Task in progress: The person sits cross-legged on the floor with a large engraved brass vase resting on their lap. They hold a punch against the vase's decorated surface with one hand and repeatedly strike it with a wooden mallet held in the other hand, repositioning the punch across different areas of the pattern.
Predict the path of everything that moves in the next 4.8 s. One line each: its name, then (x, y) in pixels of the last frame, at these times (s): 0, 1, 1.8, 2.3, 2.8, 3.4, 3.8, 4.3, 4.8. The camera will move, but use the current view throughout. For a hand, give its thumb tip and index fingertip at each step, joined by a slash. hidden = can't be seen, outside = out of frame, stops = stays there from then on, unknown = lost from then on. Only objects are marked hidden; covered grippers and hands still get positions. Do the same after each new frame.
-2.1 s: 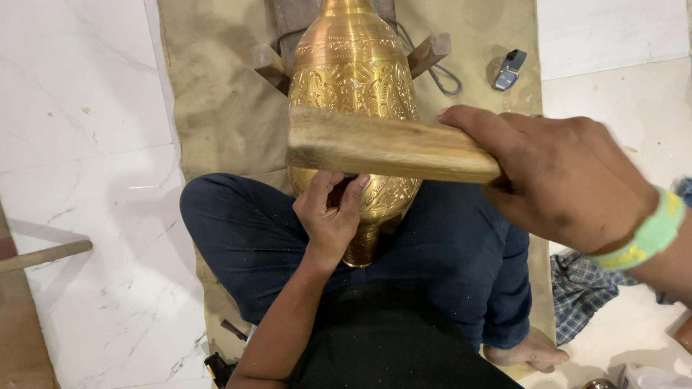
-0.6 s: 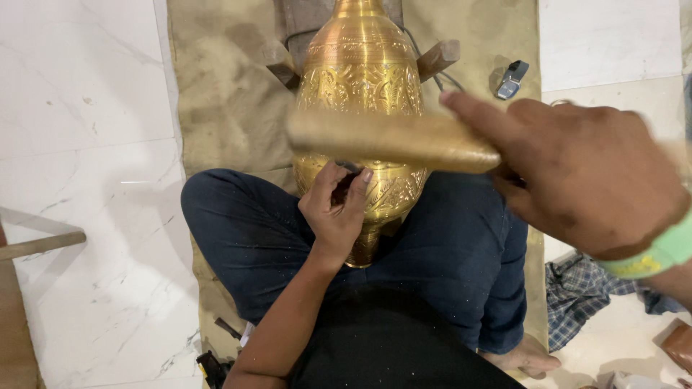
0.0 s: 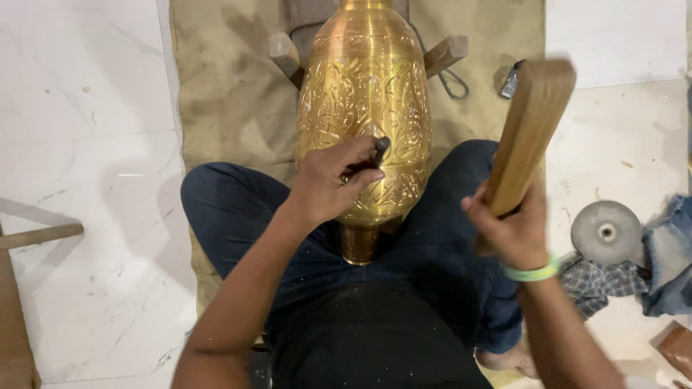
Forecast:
wooden mallet stick: (519, 160) (504, 221) (530, 217) (487, 220) (471, 224) (482, 218) (514, 216) (458, 148) (461, 159)
dark metal punch: (370, 157) (391, 161) (394, 165) (395, 167) (392, 168) (397, 165) (368, 135) (355, 164) (354, 176)
left hand: (380, 177)/(377, 141) (389, 179)/(402, 144) (384, 181)/(400, 152) (383, 182)/(402, 155) (379, 175)/(403, 152) (388, 179)/(401, 156) (370, 162)/(366, 130) (374, 176)/(361, 154) (376, 176)/(365, 156)
right hand: (464, 200)/(496, 157) (476, 244)/(503, 216) (468, 249)/(508, 209) (466, 258)/(504, 208) (466, 260)/(511, 208) (468, 255)/(494, 227) (474, 257)/(503, 223) (465, 186)/(474, 127) (469, 168)/(448, 115)

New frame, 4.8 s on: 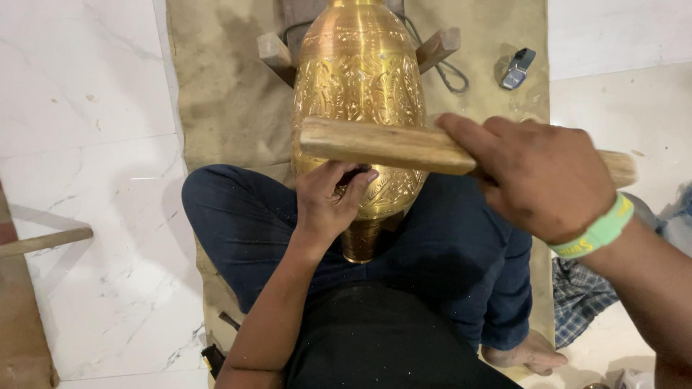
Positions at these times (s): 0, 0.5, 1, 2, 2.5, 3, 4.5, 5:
wooden mallet stick: (460, 153) (448, 148) (448, 157) (466, 156) (488, 160) (494, 158) (488, 191) (484, 206)
dark metal punch: (353, 174) (359, 164) (357, 169) (371, 163) (374, 158) (370, 155) (384, 156) (389, 165)
left hand: (375, 173)/(363, 153) (374, 175)/(363, 153) (375, 176)/(363, 162) (380, 175)/(373, 156) (381, 172)/(375, 148) (378, 166)/(373, 144) (378, 175)/(384, 149) (377, 177)/(393, 159)
right hand: (468, 163)/(445, 109) (471, 173)/(450, 115) (464, 181)/(456, 115) (477, 187)/(475, 119) (510, 192)/(503, 135) (515, 185)/(500, 126) (497, 223)/(504, 172) (483, 226)/(509, 191)

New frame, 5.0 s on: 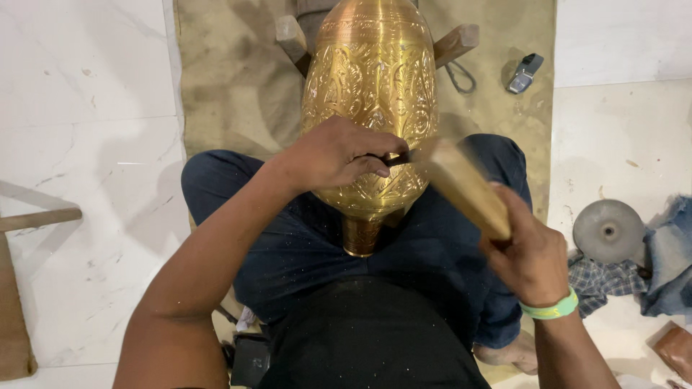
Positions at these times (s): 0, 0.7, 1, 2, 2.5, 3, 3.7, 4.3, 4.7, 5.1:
wooden mallet stick: (483, 206) (525, 213) (501, 186) (492, 163) (510, 182) (545, 200) (484, 167) (508, 177) (535, 156) (495, 191)
dark metal punch: (394, 161) (382, 117) (360, 156) (371, 151) (387, 154) (351, 141) (354, 171) (364, 158) (369, 158) (371, 153)
left hand: (381, 171)/(398, 155) (381, 144)/(388, 115) (381, 160)/(365, 140) (382, 166)/(376, 140) (381, 168)/(390, 138) (365, 161)/(357, 135) (376, 171)/(362, 158) (375, 174)/(370, 154) (374, 175)/(371, 145) (381, 167)/(384, 152)
right hand: (481, 226)/(509, 193) (478, 245)/(508, 222) (462, 205)/(495, 174) (512, 199)/(514, 132) (492, 215)/(521, 161) (487, 226)/(514, 214) (512, 206)/(496, 127) (518, 205)/(502, 142) (500, 200)/(523, 134) (487, 220)/(506, 178)

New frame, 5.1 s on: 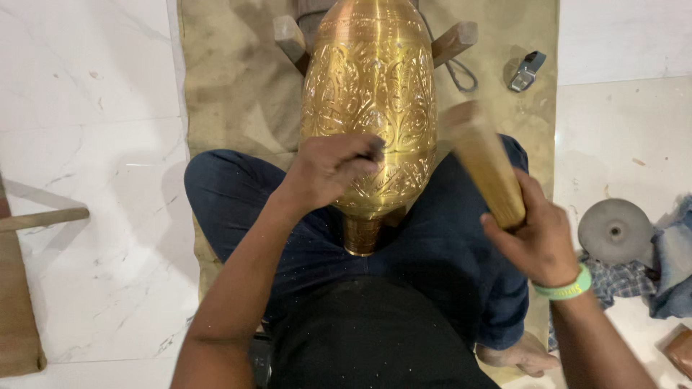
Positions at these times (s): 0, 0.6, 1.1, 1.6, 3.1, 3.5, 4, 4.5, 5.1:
wooden mallet stick: (497, 189) (452, 165) (453, 164) (562, 194) (508, 243) (527, 238) (474, 234) (495, 233) (534, 256)
dark metal punch: (371, 151) (306, 96) (295, 108) (368, 159) (400, 179) (401, 177) (401, 176) (398, 174) (394, 173)
left hand: (381, 166)/(384, 150) (330, 80)/(333, 68) (307, 97)/(316, 90) (373, 188)/(376, 150) (388, 191)/(413, 171) (387, 182)/(416, 169) (389, 187)/(410, 172) (388, 187)/(411, 163) (385, 183)/(403, 161)
right hand: (489, 219)/(508, 176) (419, 188)/(431, 143) (424, 190)/(436, 135) (489, 207)/(524, 192) (464, 265)/(494, 237) (482, 270)/(510, 256) (458, 271)/(486, 244) (470, 271)/(500, 237) (468, 260)/(501, 228)

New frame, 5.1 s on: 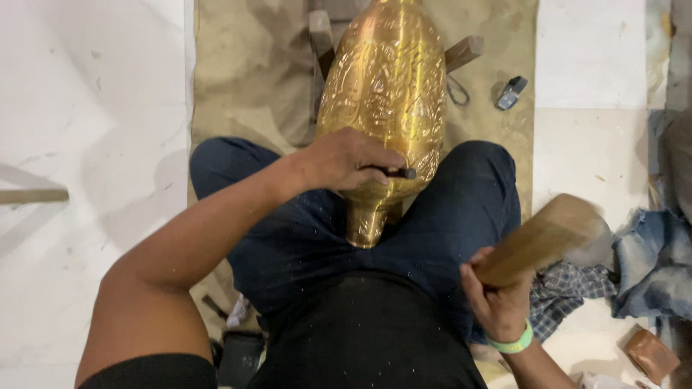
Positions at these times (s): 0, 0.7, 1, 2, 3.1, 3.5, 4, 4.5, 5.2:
wooden mallet stick: (519, 254) (478, 221) (507, 221) (539, 225) (444, 173) (523, 179) (479, 174) (505, 171) (501, 172)
dark metal punch: (395, 172) (390, 168) (394, 171) (387, 170) (338, 197) (334, 190) (333, 204) stops
left hand: (386, 181)/(404, 161) (381, 182)/(398, 158) (382, 180)/(399, 160) (372, 174)/(391, 158) (362, 178)/(344, 173) (361, 186)/(343, 168) (356, 186)/(349, 179) (360, 185)/(349, 173) (357, 186)/(348, 178)
right hand: (458, 259)/(489, 228) (469, 246)/(487, 213) (471, 247)/(498, 212) (474, 236)/(495, 201) (461, 185)/(440, 133) (490, 180)/(462, 142) (478, 167)/(449, 129) (487, 173)/(448, 127) (485, 168)/(452, 126)

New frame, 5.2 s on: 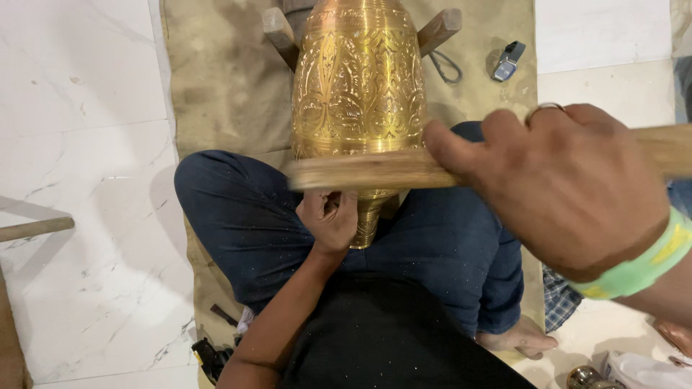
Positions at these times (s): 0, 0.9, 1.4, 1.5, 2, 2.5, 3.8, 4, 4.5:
wooden mallet stick: (492, 161) (487, 162) (460, 175) (502, 172) (482, 174) (504, 172) (551, 178) (526, 190) (497, 194)
dark metal punch: (332, 200) (331, 202) (333, 200) (334, 200) (330, 202) (327, 203) (323, 144) (381, 159) (400, 172)
left hand: (351, 182)/(341, 176) (352, 181)/(340, 173) (352, 186)/(346, 180) (354, 184)/(347, 181) (350, 186)/(344, 177) (349, 184)/(342, 181) (346, 161)/(335, 149) (375, 176)/(383, 149) (388, 181)/(413, 162)
right hand: (475, 157)/(434, 116) (477, 161)/(434, 117) (488, 172)/(456, 128) (492, 181)/(459, 128) (486, 173)/(448, 127) (483, 167)/(447, 128) (475, 213)/(512, 176) (454, 227)/(490, 208) (445, 235)/(476, 215)

